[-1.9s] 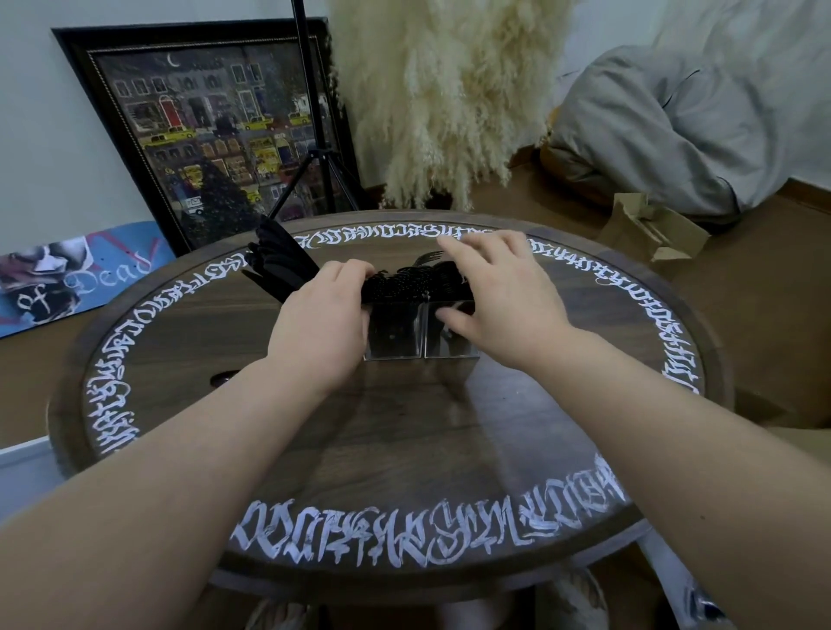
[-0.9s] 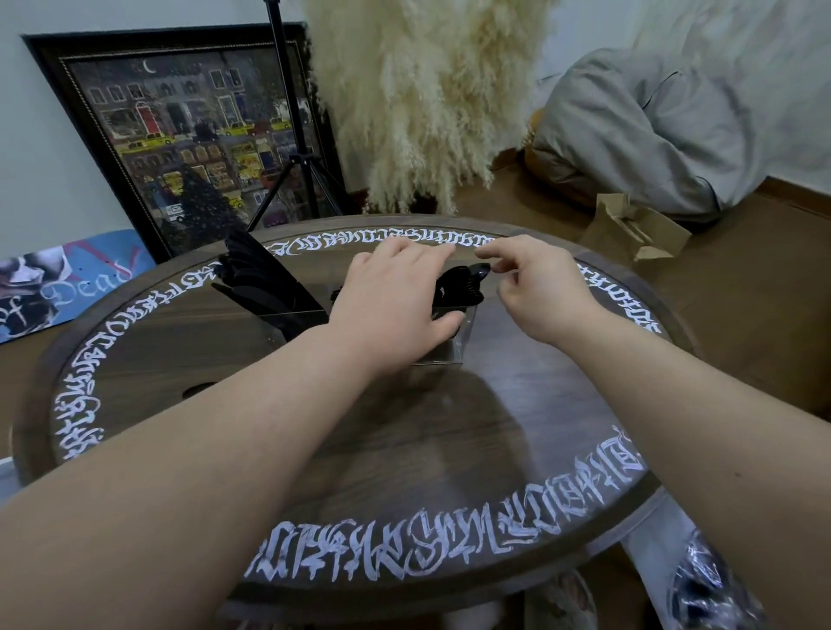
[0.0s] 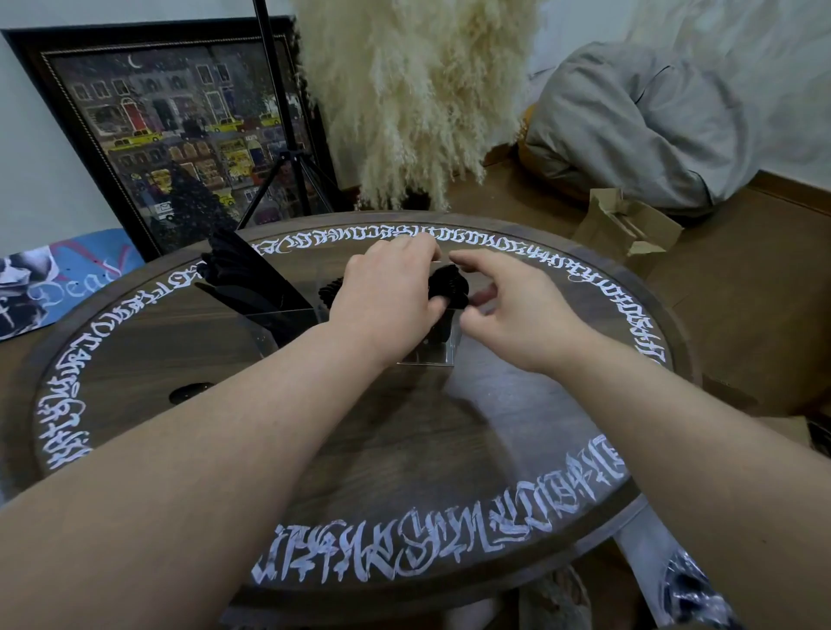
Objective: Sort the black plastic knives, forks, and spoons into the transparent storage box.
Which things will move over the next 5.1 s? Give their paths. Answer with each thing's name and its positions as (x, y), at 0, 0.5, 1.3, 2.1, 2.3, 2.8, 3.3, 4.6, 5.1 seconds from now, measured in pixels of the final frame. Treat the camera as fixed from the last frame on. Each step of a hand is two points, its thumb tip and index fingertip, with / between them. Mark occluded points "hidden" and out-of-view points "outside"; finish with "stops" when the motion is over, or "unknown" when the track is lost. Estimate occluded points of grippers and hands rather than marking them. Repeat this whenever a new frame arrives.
black plastic spoon: (200, 391) (200, 391) (200, 391) (356, 418) (375, 411) (413, 383) (372, 361) (358, 377) (299, 375)
black plastic spoon: hidden hidden (222, 427) (340, 457) (372, 451) (320, 375) (330, 379) (351, 386) (297, 378)
black plastic spoon: hidden hidden (228, 448) (342, 473) (375, 471) (358, 474) (358, 474) (358, 474) (330, 461)
left hand: (442, 294)/(433, 259) (439, 306)/(429, 254) (196, 487)/(167, 420) (315, 469)/(314, 434) (356, 443)/(353, 433) (283, 399)/(299, 401) (286, 393)/(304, 414) (320, 403)/(334, 432) (263, 392)/(277, 406)
right hand: (462, 308)/(444, 254) (455, 307)/(456, 243) (273, 428)/(250, 368) (373, 466)/(381, 443) (393, 463)/(396, 437) (435, 394)/(420, 369) (391, 367)/(369, 374) (375, 367)/(404, 364) (313, 468)/(309, 432)

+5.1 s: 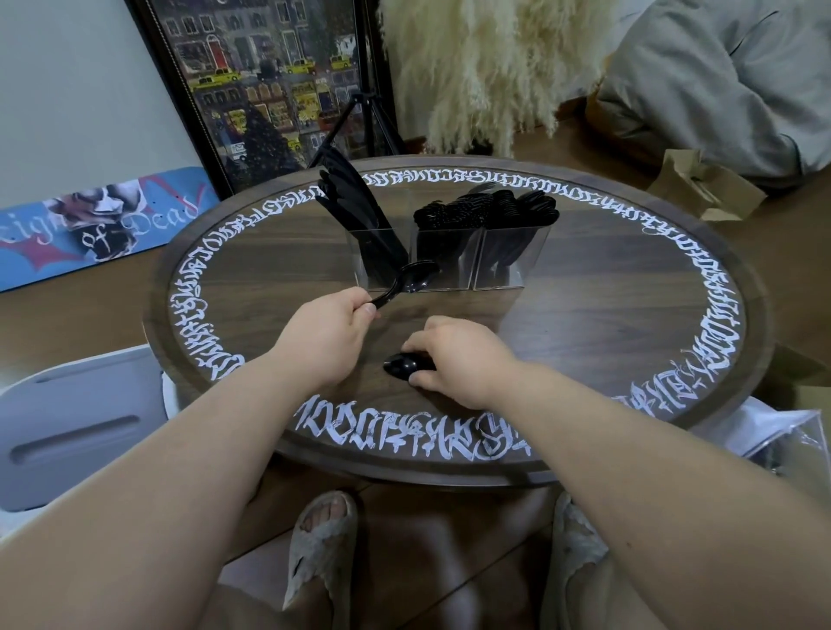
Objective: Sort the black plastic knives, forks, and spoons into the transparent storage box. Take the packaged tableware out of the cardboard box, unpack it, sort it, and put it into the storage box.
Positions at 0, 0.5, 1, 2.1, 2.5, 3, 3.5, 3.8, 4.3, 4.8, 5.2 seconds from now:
black plastic spoon: (399, 286) (412, 280) (467, 276) (614, 146) (557, 158) hidden hidden hidden hidden hidden hidden
black plastic spoon: (395, 290) (408, 284) (463, 280) (607, 153) (553, 161) hidden hidden hidden hidden hidden hidden
black plastic spoon: (418, 365) (507, 329) (472, 276) (610, 150) (557, 158) hidden hidden hidden hidden hidden hidden
left hand: (367, 298)/(375, 313) (379, 292)/(394, 310) (446, 291)/(440, 329) (509, 214)/(481, 145) (519, 249)/(507, 165) (505, 226)/(496, 187) (501, 233)/(499, 180) (446, 256)/(421, 245) (416, 266)/(352, 241) (417, 259)/(355, 244) (417, 257)/(358, 240)
right hand: (403, 369)/(397, 342) (484, 290)/(517, 299) (488, 282)/(482, 280) (685, 115)/(678, 83) (587, 121)/(570, 112) (541, 202)/(525, 171) (529, 223)/(541, 189) (512, 253)/(557, 189) (478, 262)/(531, 228) stops

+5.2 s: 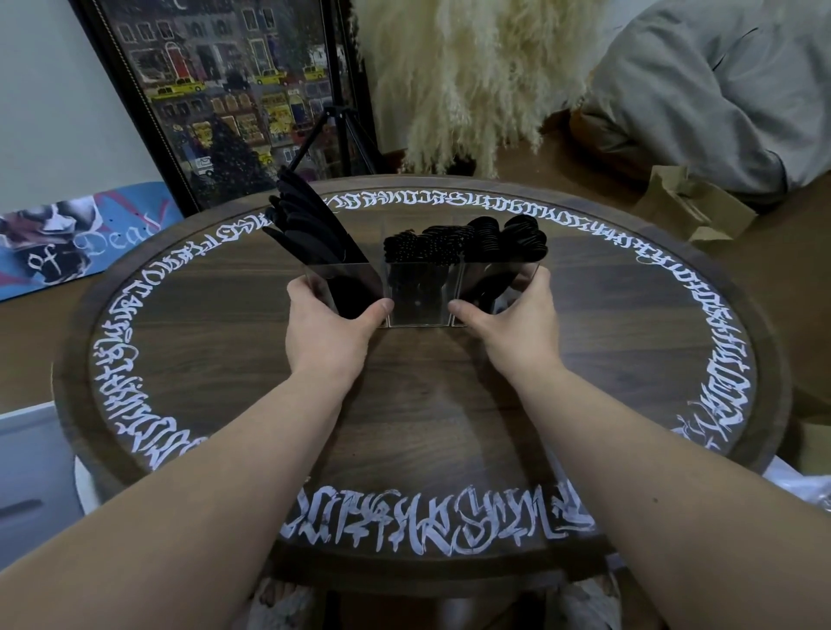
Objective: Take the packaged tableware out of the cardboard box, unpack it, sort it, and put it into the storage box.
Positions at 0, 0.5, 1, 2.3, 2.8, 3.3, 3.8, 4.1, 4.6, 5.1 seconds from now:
transparent cutlery storage box: (422, 292) (407, 277) stops
white and clear plastic bag: (802, 485) (802, 485) (802, 485) (801, 565) (825, 579) outside outside outside outside outside
bundle of wrapped black cutlery: hidden hidden hidden hidden hidden hidden hidden (777, 541) (819, 552) outside
left hand: (385, 297)/(318, 276) (397, 358)/(338, 323) outside/(788, 382) (787, 600)/(751, 492) (793, 577)/(781, 509) (805, 583)/(791, 500) (776, 557)/(784, 502) (775, 556)/(779, 504) (774, 560)/(783, 497) (812, 597)/(789, 489)
right hand: (451, 302)/(511, 265) (512, 357)/(575, 299) outside (727, 549)/(796, 538) (755, 558)/(771, 522) outside/(826, 537) (747, 563)/(813, 555) outside outside outside

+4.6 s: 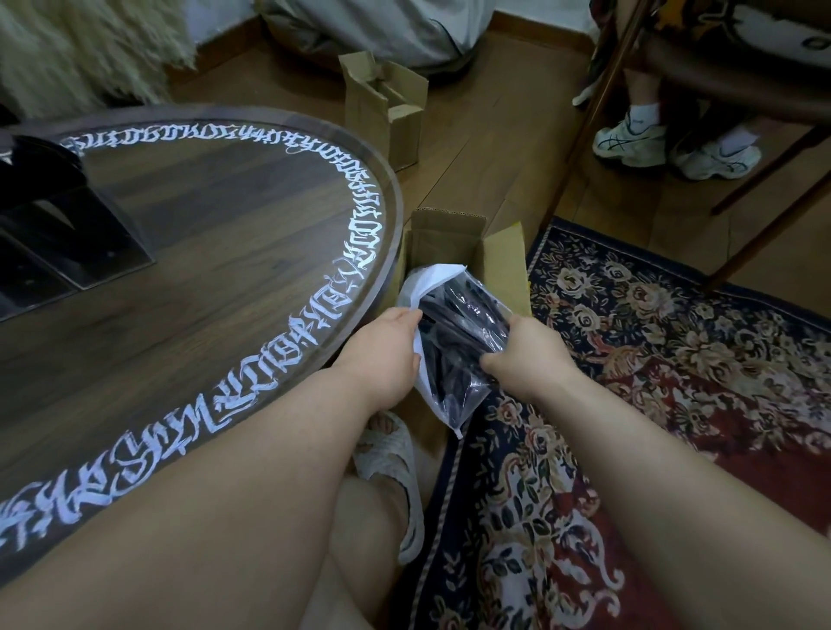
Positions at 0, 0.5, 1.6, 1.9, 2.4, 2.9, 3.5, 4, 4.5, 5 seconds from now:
white and clear plastic bag: (451, 347) (448, 350) (440, 336) (361, 359) (361, 359) (361, 359) (461, 324) (452, 334) (447, 335) (410, 336)
bundle of wrapped black cutlery: (467, 325) (476, 325) (347, 167) (188, 194) (148, 324) (102, 329) (144, 312) stops
bundle of wrapped black cutlery: hidden hidden hidden hidden hidden hidden hidden (446, 325) (456, 319) (453, 310)
left hand: (417, 347)/(420, 300) (437, 358)/(416, 293) (425, 362)/(407, 306) (221, 310)/(217, 291) (164, 361)/(104, 289) (205, 315)/(180, 250) (403, 336)/(402, 301) (393, 355)/(396, 331) (392, 354)/(401, 322) (388, 296)/(368, 225)
right hand: (486, 353)/(492, 337) (498, 370)/(500, 353) (390, 212)/(389, 188) (252, 234)/(253, 186) (130, 336)/(216, 285) (339, 301)/(340, 262) (420, 343)/(452, 334) (457, 383)/(484, 335) (465, 362)/(462, 349) (458, 348)/(451, 336)

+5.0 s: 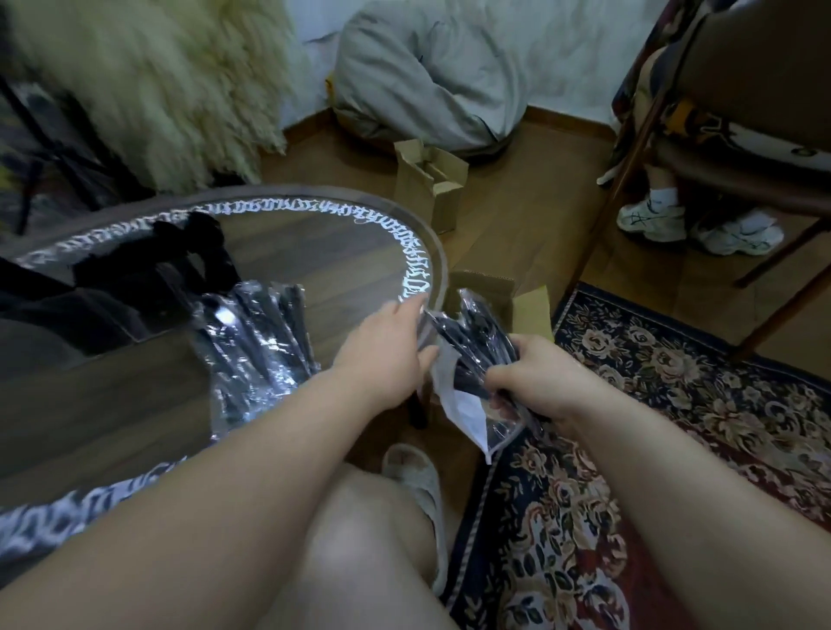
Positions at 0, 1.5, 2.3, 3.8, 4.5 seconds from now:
bundle of wrapped black cutlery: (487, 351) (200, 368) (144, 404) stops
clear plastic cutlery wrapper: hidden hidden (147, 414) (130, 424) (112, 404)
left hand: (436, 338)/(424, 284) (223, 372)/(188, 335) (95, 402)/(78, 361) (113, 435)/(133, 419) (91, 430)/(82, 423)
right hand: (489, 383)/(484, 372) (225, 350)/(256, 333) (147, 350)/(137, 337) (150, 421)/(157, 419) (193, 361)/(162, 375)

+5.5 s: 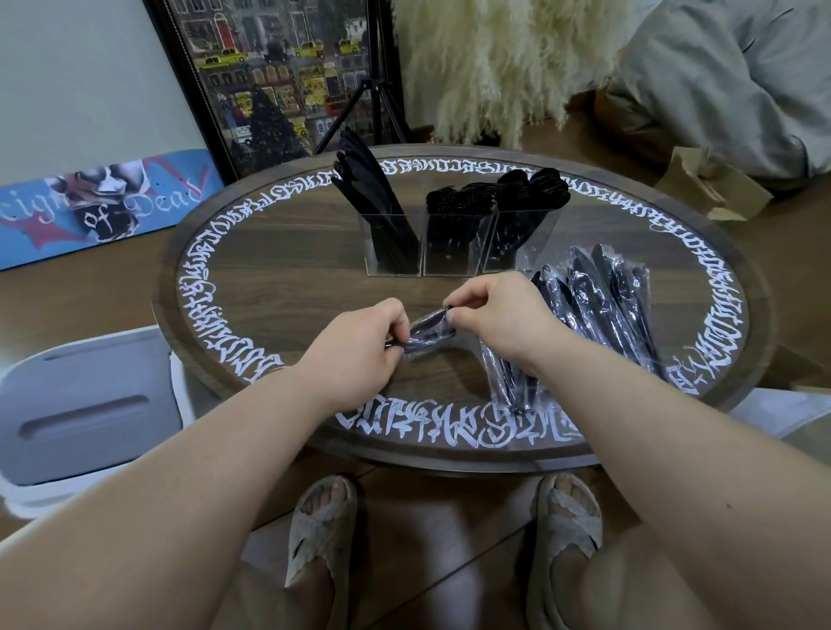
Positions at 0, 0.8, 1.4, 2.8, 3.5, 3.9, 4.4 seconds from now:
clear plastic cutlery wrapper: (422, 333) (409, 318) (403, 312) (359, 315) (322, 312) stops
black plastic knife: hidden hidden hidden (454, 309) (438, 311) (430, 328) (428, 326)
black plastic spoon and fork: hidden hidden hidden (459, 310) (446, 323) (455, 320) (462, 319)
left hand: (401, 342)/(405, 336) (374, 318)/(365, 282) (331, 302)/(334, 301) (375, 350)/(372, 313) (424, 275)/(420, 270) (426, 281)/(432, 259) (429, 279)/(441, 241)
right hand: (446, 314)/(442, 310) (457, 318)/(455, 309) (465, 307)/(465, 297) (505, 310)/(500, 300) (461, 340)/(466, 334) (432, 280)/(425, 277) (452, 274)/(448, 279)

